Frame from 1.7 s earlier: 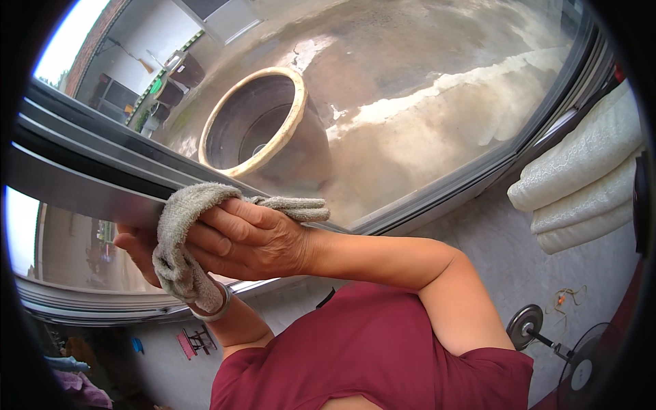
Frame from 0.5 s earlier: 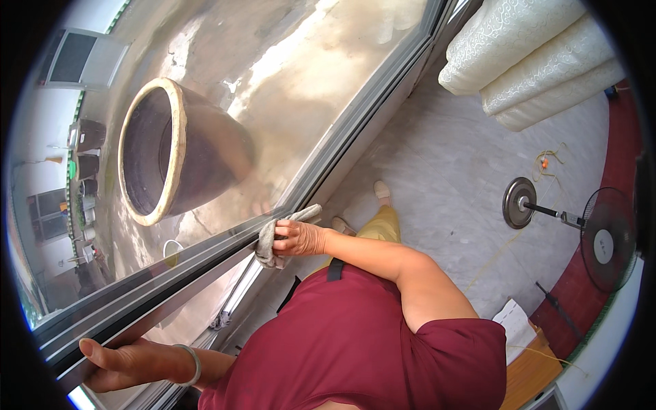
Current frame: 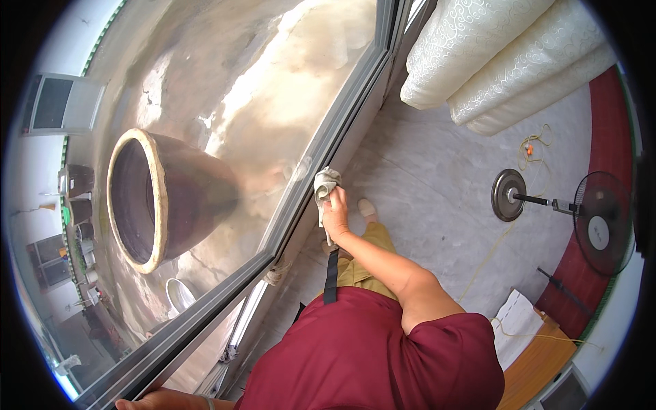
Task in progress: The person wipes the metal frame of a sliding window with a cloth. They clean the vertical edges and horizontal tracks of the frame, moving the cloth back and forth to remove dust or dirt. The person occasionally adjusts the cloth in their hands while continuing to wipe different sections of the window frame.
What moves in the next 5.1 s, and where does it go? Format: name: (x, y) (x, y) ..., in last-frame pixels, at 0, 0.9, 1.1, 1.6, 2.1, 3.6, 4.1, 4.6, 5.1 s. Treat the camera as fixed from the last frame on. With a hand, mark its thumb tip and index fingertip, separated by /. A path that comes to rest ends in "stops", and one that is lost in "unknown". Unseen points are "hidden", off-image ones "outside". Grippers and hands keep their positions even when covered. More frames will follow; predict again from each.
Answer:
grey-green cleaning cloth: (326, 186) (383, 64) (387, 62) (368, 91) (321, 176) (362, 114) (393, 61) (368, 109) (335, 173)
left hand: (119, 407)/(111, 409) (113, 387)/(107, 386) (111, 389)/(105, 388) (120, 405)/(113, 404) (132, 406)/(102, 404) (95, 340)/(87, 351) (96, 341)/(93, 349) (126, 399)/(125, 395) (133, 400)/(119, 394)
right hand: (324, 201)/(322, 189) (379, 70)/(384, 61) (382, 65)/(387, 59) (361, 97)/(366, 92) (313, 182)/(318, 173) (352, 115)/(350, 112) (386, 60)/(388, 61) (358, 110)/(358, 111) (323, 176)/(324, 173)

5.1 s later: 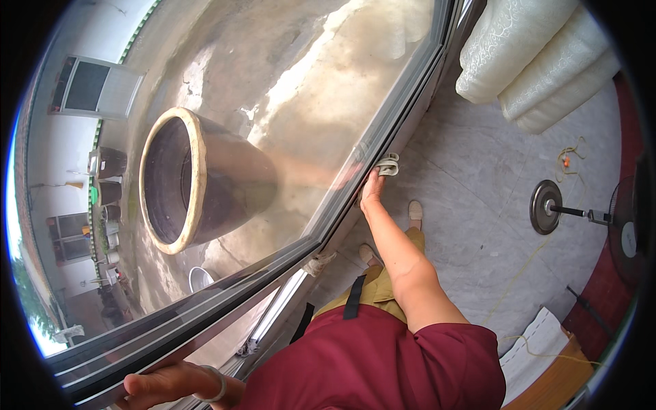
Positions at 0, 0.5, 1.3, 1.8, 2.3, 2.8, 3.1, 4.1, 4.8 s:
grey-green cleaning cloth: (386, 165) (351, 218) (303, 255) (267, 271) (218, 305) outside hidden outside (434, 74)
left hand: (126, 373)/(111, 364) (136, 381)/(114, 372) (137, 366)/(111, 337) (148, 352)/(122, 340) (153, 342)/(129, 338) (146, 345)/(132, 336) (144, 350)/(135, 336) (132, 338)/(122, 349) (144, 361)/(136, 376)
right hand: (375, 167)/(375, 164) (338, 218)/(338, 215) (289, 257)/(298, 253) (256, 292)/(268, 280) (228, 334)/(223, 317) outside unknown

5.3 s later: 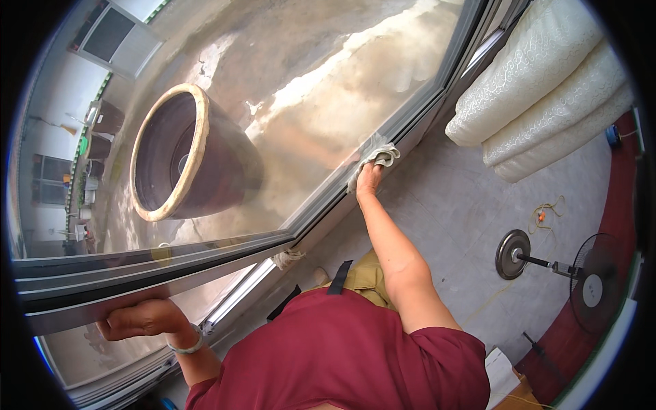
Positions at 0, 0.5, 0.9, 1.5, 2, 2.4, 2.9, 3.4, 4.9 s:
grey-green cleaning cloth: (380, 157) (332, 202) (312, 223) (323, 245) (316, 256) (332, 294) (392, 299) (437, 368) (330, 338)
left hand: (110, 319)/(101, 301) (122, 302)/(111, 275) (242, 291)/(240, 292) (292, 264)/(294, 257) (308, 273)/(304, 255) (309, 257)/(308, 249) (327, 340)/(345, 312) (331, 319)/(339, 302) (352, 338)/(352, 330)
right hand: (372, 155)/(379, 154) (322, 205)/(332, 200) (301, 227)/(308, 224) (353, 233)/(329, 224) (312, 269)/(318, 252) (375, 286)/(366, 285) (443, 308)/(450, 292) (500, 380)/(481, 324) (400, 315)/(412, 279)

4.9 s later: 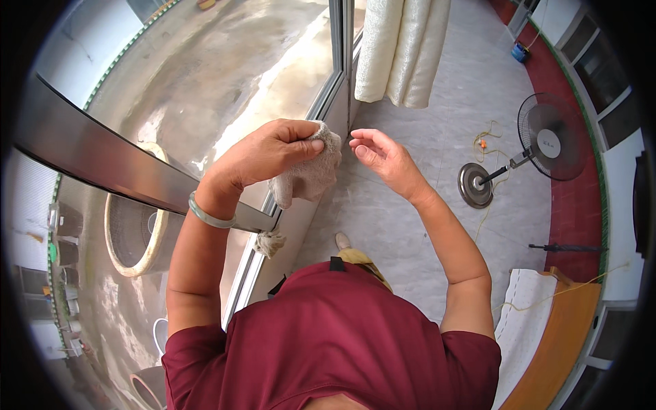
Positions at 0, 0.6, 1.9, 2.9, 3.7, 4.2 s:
grey-green cleaning cloth: (311, 167) (321, 200) (303, 186) (134, 55) outside (89, 18)
left hand: (321, 145)/(322, 155) (333, 176)/(324, 165) (159, 212)/(137, 212) (151, 191)/(114, 190) (165, 175)/(119, 177) (157, 172)/(117, 178)
right hand: (355, 150)/(353, 136) (332, 185)/(319, 187) (317, 154)/(288, 155) (115, 112)/(79, 73) unknown

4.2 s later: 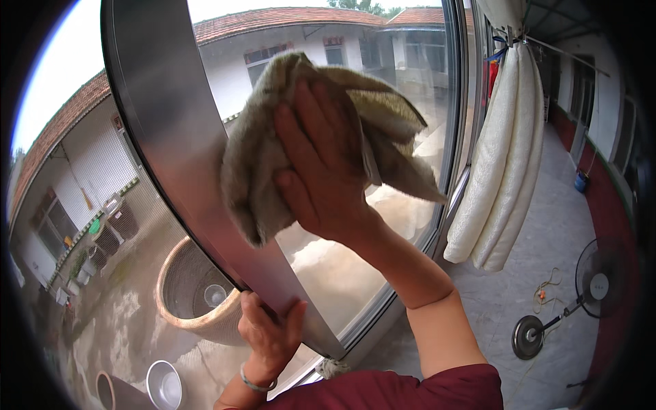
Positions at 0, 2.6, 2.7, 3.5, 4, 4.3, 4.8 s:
grey-green cleaning cloth: (308, 133) (360, 324) (364, 324) (320, 186) (422, 88) (390, 242) (389, 295)
left hand: (304, 301)/(268, 291) (285, 305)/(262, 293) (285, 305)/(264, 294) (301, 304)/(274, 292) (288, 314)/(257, 292) (288, 315)/(262, 296) (286, 310)/(259, 296)
right hand: (283, 173)/(286, 115) (353, 320)/(371, 307) (362, 318)/(375, 309) (294, 199)/(322, 138) (305, 2)/outside (381, 236)/(392, 216) (392, 285)/(388, 283)

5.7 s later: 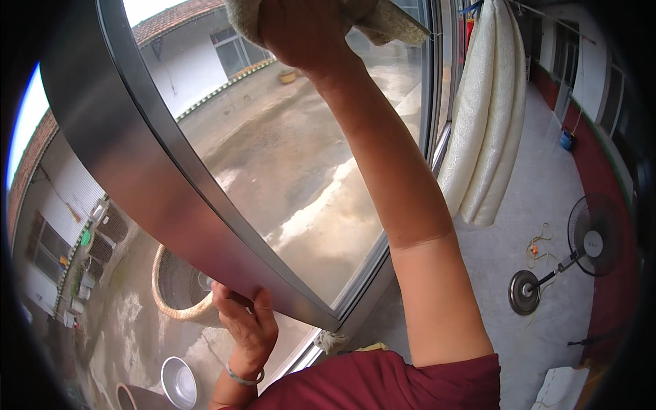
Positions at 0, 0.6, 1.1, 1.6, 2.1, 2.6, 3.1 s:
grey-green cleaning cloth: (354, 15) (386, 248) (389, 185) (338, 276) (379, 154) (365, 186) (356, 170)
left hand: (263, 290)/(237, 277) (252, 301)/(221, 289) (261, 294)/(236, 281) (256, 289)/(237, 279) (257, 290)/(233, 279) (256, 299)/(230, 284) (268, 289)/(238, 284)
right hand: outside (392, 236)/(394, 233) (389, 177)/(392, 173) (320, 284)/(325, 264) (366, 152)/(376, 133) (351, 185)/(360, 162) (339, 181)/(357, 152)

